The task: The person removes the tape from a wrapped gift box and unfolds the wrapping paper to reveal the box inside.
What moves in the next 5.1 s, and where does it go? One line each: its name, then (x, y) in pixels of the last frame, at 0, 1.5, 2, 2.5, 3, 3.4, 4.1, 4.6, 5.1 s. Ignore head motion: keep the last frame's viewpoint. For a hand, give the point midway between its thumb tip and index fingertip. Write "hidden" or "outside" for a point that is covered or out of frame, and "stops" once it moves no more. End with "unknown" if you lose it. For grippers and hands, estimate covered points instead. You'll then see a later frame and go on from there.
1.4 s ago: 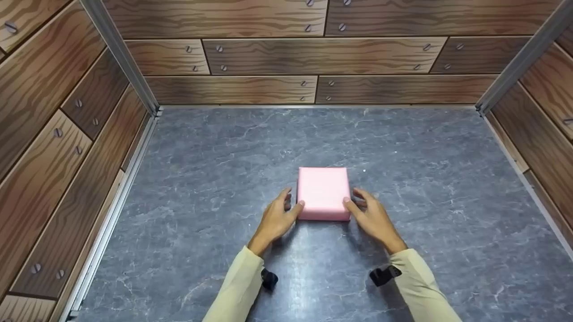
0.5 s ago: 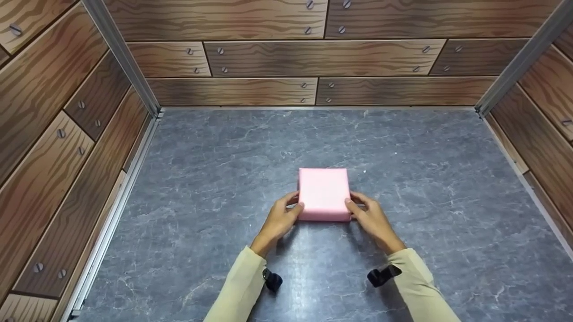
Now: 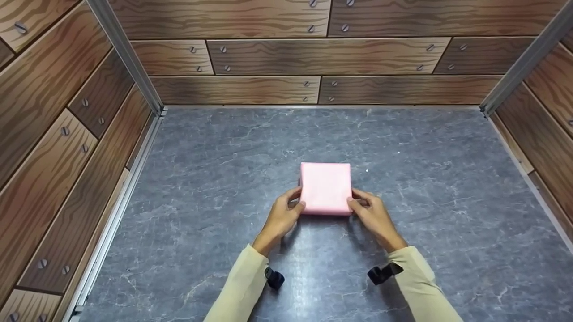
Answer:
left hand: (311, 197) (305, 190) (303, 187) (301, 183) (303, 185) (301, 183) (301, 189) (301, 195) (305, 202)
right hand: (355, 197) (357, 192) (359, 188) (358, 186) (361, 184) (359, 184) (354, 189) (350, 196) (350, 203)

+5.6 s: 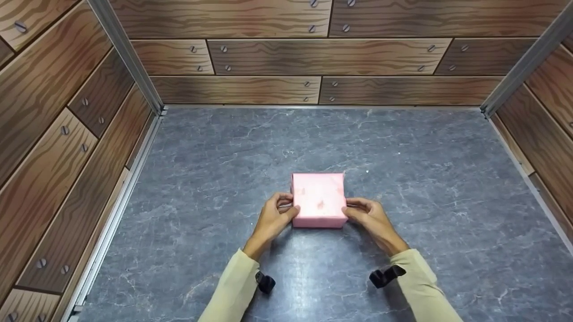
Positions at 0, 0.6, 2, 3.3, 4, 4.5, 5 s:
left hand: (305, 205) (305, 198) (339, 200) stops
right hand: (350, 208) (355, 201) (347, 195) (356, 195) (358, 195) (361, 194) (365, 196)

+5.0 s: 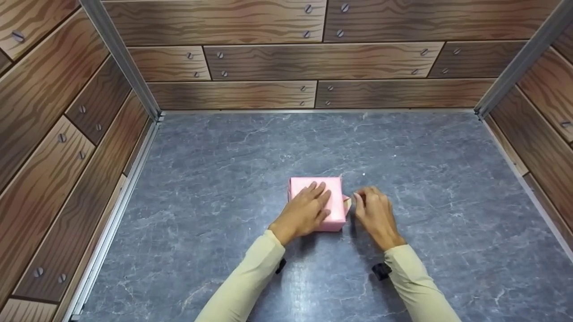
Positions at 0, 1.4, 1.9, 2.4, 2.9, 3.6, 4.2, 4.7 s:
left hand: (336, 204) (320, 205) (321, 205) (319, 203) (319, 206) (320, 209) (321, 206) (325, 206)
right hand: (362, 199) (337, 220) (338, 220) (343, 213) (340, 207) (340, 203) stops

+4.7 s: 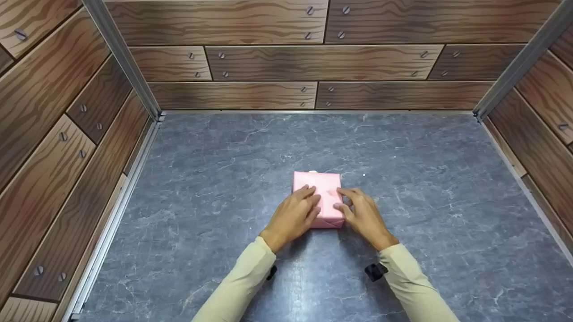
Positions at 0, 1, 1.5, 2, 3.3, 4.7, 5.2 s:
right hand: (343, 200) (338, 195) (343, 193) (354, 192) (363, 195) (368, 203) (359, 196)

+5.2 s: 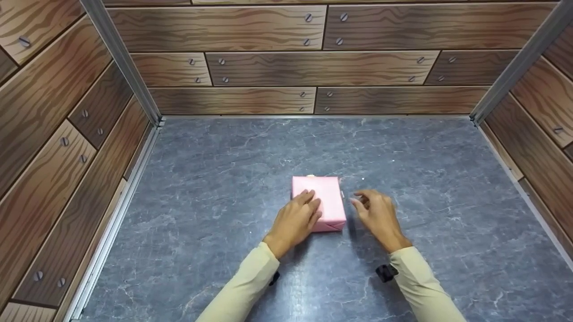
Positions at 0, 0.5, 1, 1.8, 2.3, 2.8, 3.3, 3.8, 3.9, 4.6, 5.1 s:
right hand: (358, 200) (339, 213) (338, 215) (338, 209) (342, 204) (344, 202) (344, 202) (340, 199) (339, 199) (342, 197) (350, 196)

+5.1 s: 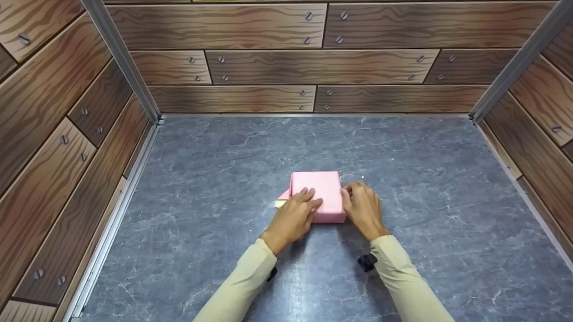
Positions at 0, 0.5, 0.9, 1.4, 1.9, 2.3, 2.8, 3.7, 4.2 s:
left hand: (325, 209) (325, 209) (325, 209) (323, 211) (308, 206) (301, 215) (303, 217) (301, 221) (301, 222)
right hand: (350, 194) (357, 194) (362, 194) (364, 194) (366, 192) (351, 210) (348, 217) (351, 221) (353, 224)

